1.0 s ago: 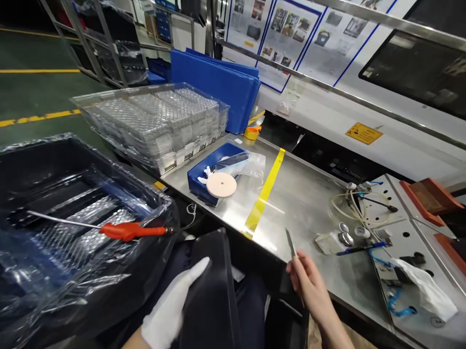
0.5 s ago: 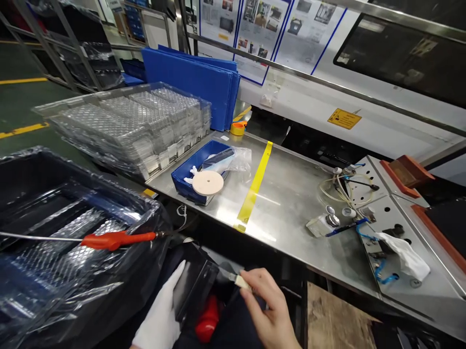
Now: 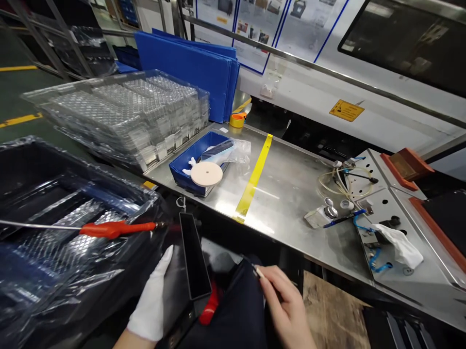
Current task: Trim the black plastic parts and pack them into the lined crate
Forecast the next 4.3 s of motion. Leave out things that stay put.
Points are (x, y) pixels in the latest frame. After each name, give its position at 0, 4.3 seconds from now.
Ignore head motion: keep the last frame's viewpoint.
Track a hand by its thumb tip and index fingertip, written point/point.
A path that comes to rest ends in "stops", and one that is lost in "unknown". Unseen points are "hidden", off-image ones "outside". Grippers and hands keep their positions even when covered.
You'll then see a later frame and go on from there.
slim metal trimming knife: (256, 271) (227, 307)
right hand: (258, 281)/(249, 277) (237, 313)/(227, 304)

